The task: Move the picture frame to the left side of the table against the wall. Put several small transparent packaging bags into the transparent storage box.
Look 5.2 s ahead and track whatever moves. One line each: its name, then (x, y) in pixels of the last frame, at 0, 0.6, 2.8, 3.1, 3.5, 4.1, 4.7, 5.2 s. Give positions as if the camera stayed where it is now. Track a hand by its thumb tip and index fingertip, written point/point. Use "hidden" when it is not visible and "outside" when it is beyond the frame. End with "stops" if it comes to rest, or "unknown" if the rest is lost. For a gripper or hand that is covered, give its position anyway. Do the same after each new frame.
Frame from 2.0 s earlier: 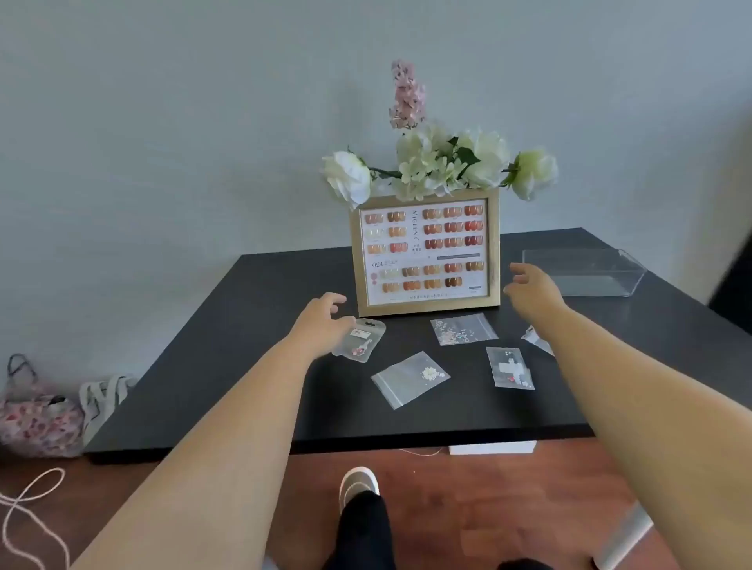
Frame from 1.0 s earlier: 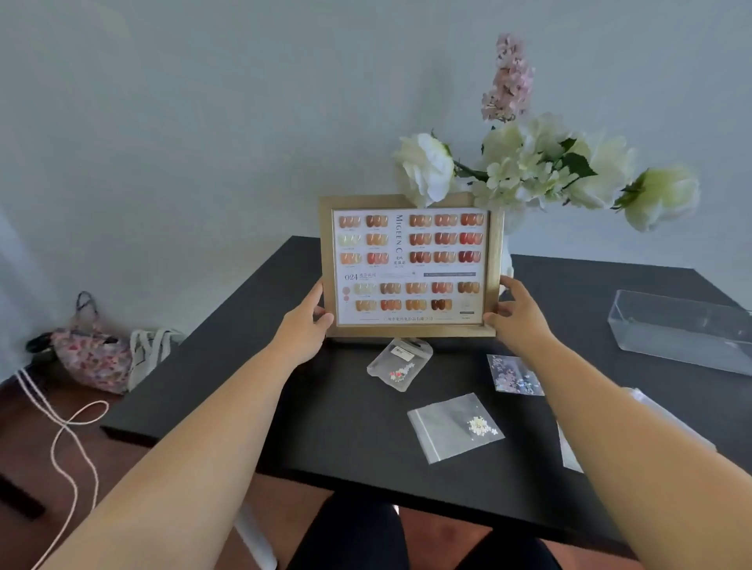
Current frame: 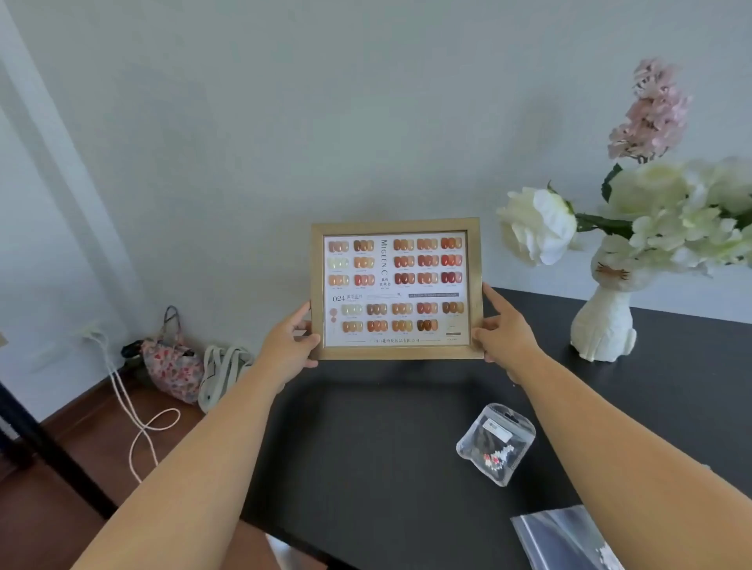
gold picture frame with nail color chart: (396, 289) (422, 247) (438, 254) stops
rounded clear pouch with red charms: (496, 443) (496, 443) (496, 443) (496, 443) (496, 443) (488, 431) (530, 416) (609, 426)
clear zip bag with scattered pastel charms: (680, 492) (680, 492) (680, 492) (680, 492) (680, 492) (680, 492) (689, 488) (749, 470)
left hand: (320, 336)/(311, 297) (358, 278)/(350, 251) (375, 302)/(354, 275) (390, 319)/(379, 295) (454, 377)/(459, 376) (507, 456)/(473, 417) (530, 429)/(533, 405) (600, 436)/(609, 408)
right hand: (469, 329)/(485, 284) (483, 282)/(488, 267) (499, 309)/(505, 308) (502, 333)/(504, 309) (542, 387)/(532, 369) (681, 484)/(659, 433) (692, 513)/(662, 450) outside/(742, 444)

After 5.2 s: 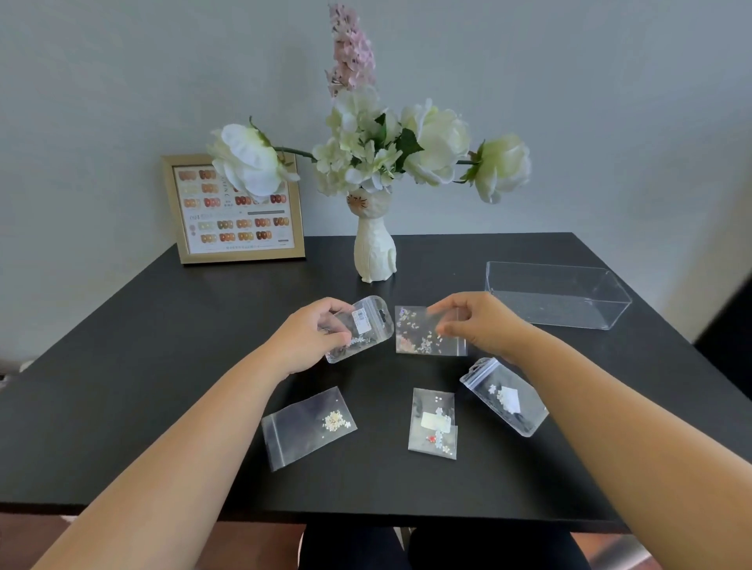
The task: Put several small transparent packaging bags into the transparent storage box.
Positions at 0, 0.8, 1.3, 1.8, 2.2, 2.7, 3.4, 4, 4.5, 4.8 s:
rounded clear pouch with red charms: (361, 328) (529, 262) (526, 307) (526, 307) (526, 307) (526, 307) hidden hidden hidden hidden
clear zip bag with scattered pastel charms: (429, 331) (566, 302) (567, 309) (567, 309) (567, 309) (567, 309) hidden hidden hidden hidden
small clear bag with label and colorful charms: (434, 423) (434, 423) (434, 423) (434, 423) (434, 423) (441, 401) (528, 302) (542, 284) hidden hidden
rounded clear pouch with white charms: (505, 396) (505, 396) (505, 396) (505, 396) (505, 396) (514, 377) (561, 296) (568, 312) hidden hidden
left hand: (348, 337)/(353, 313) (497, 266)/(519, 243) (500, 279)/(515, 270) (496, 278)/(501, 271) (440, 430)/(440, 374) (447, 401)/(430, 370) (503, 295)/(511, 288) (521, 272)/(530, 268) (436, 330)/(443, 317) (353, 404)/(354, 358)
right hand: (439, 327)/(430, 315) (603, 283)/(572, 273) (590, 292)/(592, 271) (586, 295)/(609, 258) (488, 409)/(509, 327) (520, 392)/(511, 363) (602, 281)/(568, 282) (595, 288)/(581, 273) (556, 304)/(546, 285) (537, 322)/(530, 292)

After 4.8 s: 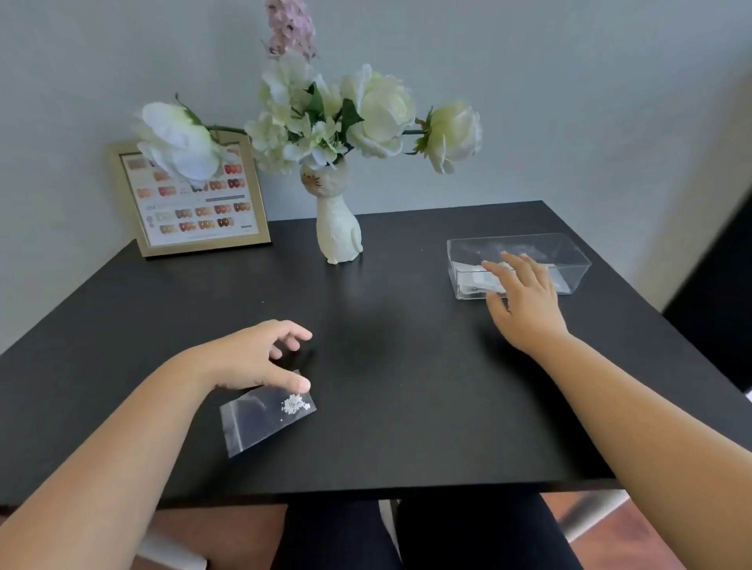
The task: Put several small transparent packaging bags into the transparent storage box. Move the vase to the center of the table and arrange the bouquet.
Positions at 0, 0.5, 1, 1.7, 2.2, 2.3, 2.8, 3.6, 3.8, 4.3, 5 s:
clear zip bag with white flower charms: (267, 415) (260, 422) (364, 345) (511, 237) (516, 245) (518, 250) (522, 248) hidden hidden hidden hidden
left hand: (309, 388)/(313, 341) (315, 408)/(321, 360) (391, 337)/(398, 314) (491, 228)/(528, 219) (499, 228)/(527, 228) (499, 236)/(525, 235) (502, 230)/(529, 232) (490, 277)/(489, 288) (487, 283)/(499, 278) (366, 293)/(369, 272) (299, 271)/(302, 261)
right hand: (496, 293)/(489, 264) (498, 302)/(487, 265) (536, 298)/(531, 261) (557, 298)/(552, 264) (557, 298)/(552, 265) (558, 298)/(551, 265) (558, 297)/(551, 264) (558, 297)/(552, 262) (561, 297)/(555, 265) (490, 305)/(467, 293) (357, 249)/(362, 236)

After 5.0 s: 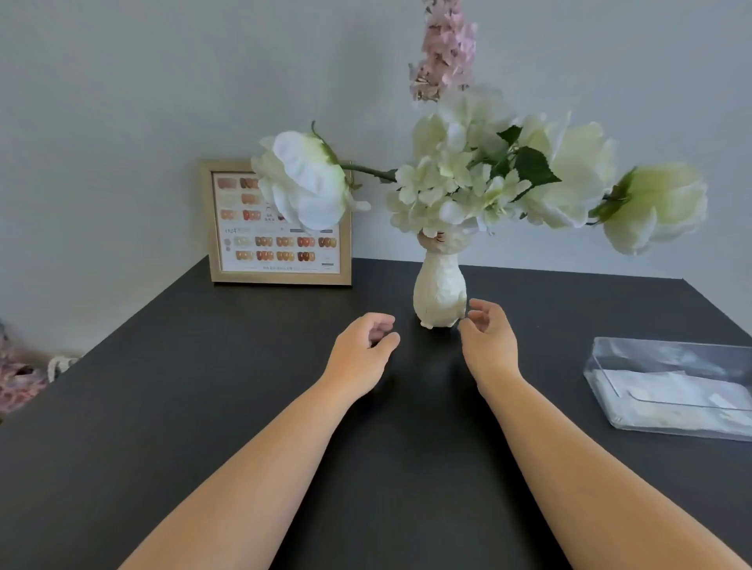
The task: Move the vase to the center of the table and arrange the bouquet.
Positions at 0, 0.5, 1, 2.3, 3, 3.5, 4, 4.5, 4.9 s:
white cat-shaped vase: (441, 283) (441, 283) (439, 285) (438, 256) (439, 243) stops
bouquet of white and pink flowers: (470, 165) (470, 165) (466, 172) (466, 156) (461, 121) (458, 118) (463, 115) (457, 135) (470, 133)
left hand: (392, 335)/(395, 321) (410, 313)/(406, 290) (417, 321)/(417, 288) (429, 267)/(418, 252) (409, 185)/(367, 157) (413, 98)/(383, 61) (431, 154)/(427, 128) (425, 167)/(416, 125) (463, 137)/(451, 81)
right hand: (465, 318)/(471, 301) (459, 311)/(464, 294) (464, 305)/(462, 295) (462, 270)/(458, 260) (488, 201)/(534, 165) (504, 170)/(492, 150) (507, 117)/(491, 108) (476, 161)/(458, 160) (550, 127)/(552, 89)

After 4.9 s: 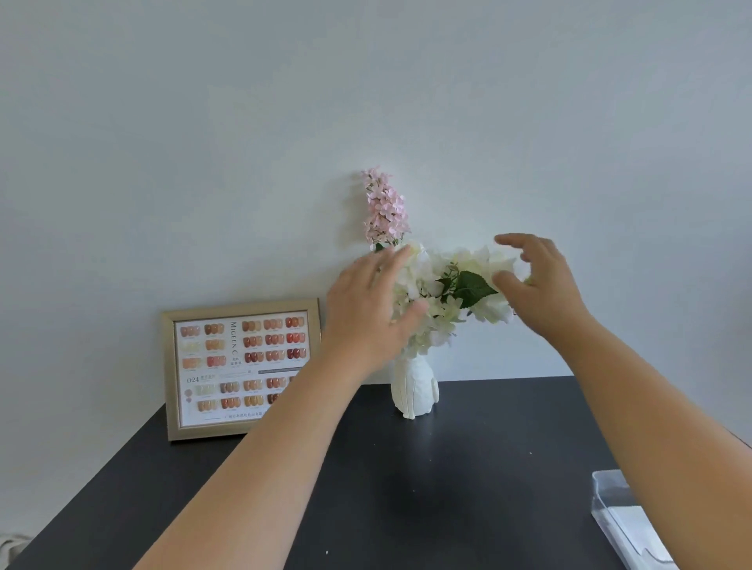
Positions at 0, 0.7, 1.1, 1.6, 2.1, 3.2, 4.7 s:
bouquet of white and pink flowers: (429, 288) (421, 284) (414, 291) (418, 288) (431, 282) (429, 278) (422, 286)
left hand: (423, 295)/(404, 244) (413, 343)/(423, 331) (414, 344)/(426, 335) (420, 324)/(423, 308) (452, 314)/(446, 279) (454, 309)/(451, 280) (414, 294)/(407, 269)
right hand: (498, 273)/(493, 242) (453, 256)/(451, 244) (438, 277)/(439, 273) (435, 293)/(430, 278) (527, 298)/(562, 275) (494, 232)/(496, 216) (472, 262)/(462, 276)

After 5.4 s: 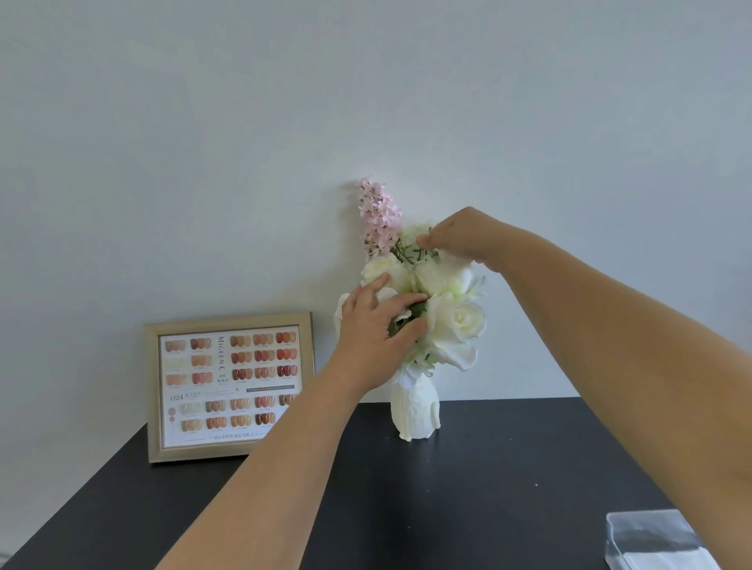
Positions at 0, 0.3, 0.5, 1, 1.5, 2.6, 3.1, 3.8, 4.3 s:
left hand: (424, 320)/(428, 295) (410, 311)/(409, 286) (374, 284)/(380, 270) (389, 274)/(382, 254) (409, 286)/(387, 282) (333, 287)/(336, 285) (360, 298)/(356, 286) (358, 309)/(350, 304) (387, 310)/(396, 297)
right hand: (417, 242)/(435, 250) (432, 262)/(447, 269) (438, 261)/(450, 275) (425, 263)/(429, 252) (453, 277)/(435, 281) (501, 281)/(501, 263) (485, 292)/(483, 279) (499, 289)/(502, 271) (403, 294)/(385, 265)

